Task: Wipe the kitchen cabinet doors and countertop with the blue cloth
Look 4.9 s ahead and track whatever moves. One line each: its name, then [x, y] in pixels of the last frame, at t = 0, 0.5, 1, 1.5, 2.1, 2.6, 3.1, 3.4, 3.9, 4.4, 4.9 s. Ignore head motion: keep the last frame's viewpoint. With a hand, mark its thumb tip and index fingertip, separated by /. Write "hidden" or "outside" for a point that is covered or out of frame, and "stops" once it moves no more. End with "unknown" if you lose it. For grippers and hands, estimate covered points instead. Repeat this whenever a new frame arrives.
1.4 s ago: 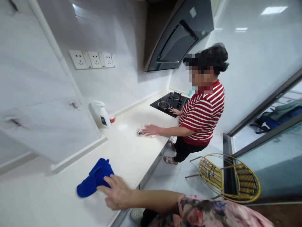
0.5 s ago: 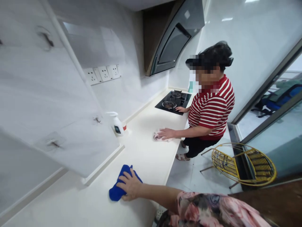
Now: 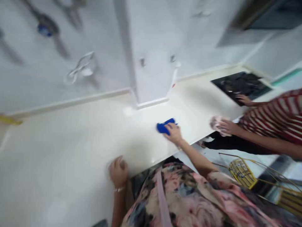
blue cloth: [167, 126] [165, 119] [128, 149] [144, 144] [159, 135] [123, 123] [86, 125] [78, 160] [124, 142] [111, 110] [61, 134]
left hand: [121, 164]/[120, 160] [115, 167]/[101, 166] [114, 167]/[100, 167] [115, 168]/[103, 167] [99, 190]/[91, 186] [65, 220]/outside [66, 219]/outside [66, 220]/outside [63, 222]/outside [62, 222]/outside [62, 223]/outside
right hand: [163, 136]/[163, 128] [161, 117]/[165, 113] [129, 160]/[122, 151] [146, 150]/[141, 142] [154, 135]/[156, 127] [118, 126]/[121, 118] [81, 130]/[83, 122] [78, 172]/[72, 163] [128, 148]/[121, 143] [104, 111]/[109, 105] [56, 143]/[52, 135]

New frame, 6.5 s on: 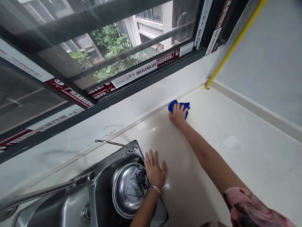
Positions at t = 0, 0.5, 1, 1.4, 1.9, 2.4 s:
blue cloth: [178, 108] [153, 142] [197, 118] [165, 118] [127, 136] [166, 118]
left hand: [161, 162]/[156, 152] [157, 162]/[155, 153] [160, 164]/[161, 154] stops
right hand: [172, 112]/[176, 105] [152, 153]/[147, 144] [191, 123]/[194, 116] [156, 121]/[160, 114] [125, 143]/[122, 139] [162, 119]/[161, 114]

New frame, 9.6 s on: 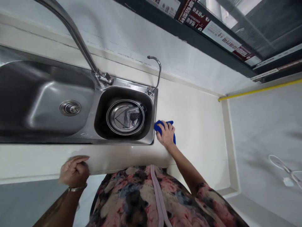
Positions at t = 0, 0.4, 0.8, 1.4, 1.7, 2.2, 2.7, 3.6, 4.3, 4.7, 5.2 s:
blue cloth: [165, 129] [168, 110] [163, 140] [170, 158] [129, 153] [156, 159] [200, 189] [219, 171] [183, 144] [184, 183] [209, 212]
right hand: [157, 132]/[157, 125] [161, 109]/[163, 103] [153, 145]/[151, 136] [159, 158]/[160, 149] [112, 166]/[110, 155] [143, 166]/[140, 158] [196, 182]/[199, 178] [217, 161]/[219, 161] [174, 138]/[177, 132] [174, 174]/[178, 166] [213, 201]/[215, 208]

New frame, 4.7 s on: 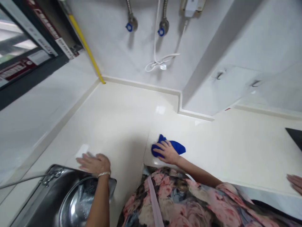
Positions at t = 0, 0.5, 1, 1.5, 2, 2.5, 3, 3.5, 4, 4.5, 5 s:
blue cloth: [167, 147] [193, 126] [168, 117] [173, 100] [155, 105] [147, 144] [211, 156] [212, 135] [201, 126] [176, 134] [204, 120]
left hand: [99, 154]/[85, 154] [116, 143]/[107, 140] [116, 143]/[107, 140] [115, 144]/[106, 140] [114, 144]/[105, 141] [114, 143]/[106, 140] [115, 145]/[108, 140] [132, 135]/[123, 133] stops
right hand: [158, 157]/[153, 150] [186, 120]/[192, 119] [160, 115]/[161, 110] [166, 97]/[169, 95] [146, 104]/[147, 99] [136, 153]/[132, 143] [199, 150]/[201, 143] [204, 128]/[209, 125] [193, 119]/[201, 118] [165, 137]/[163, 128] [211, 118]/[215, 118]

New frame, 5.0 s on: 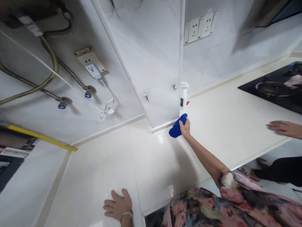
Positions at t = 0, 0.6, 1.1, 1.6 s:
blue cloth: [178, 126] [161, 133] [155, 138] [153, 148]
right hand: [181, 121]/[185, 118] [160, 131]/[162, 126] [155, 136]/[152, 130] [150, 147]/[148, 143]

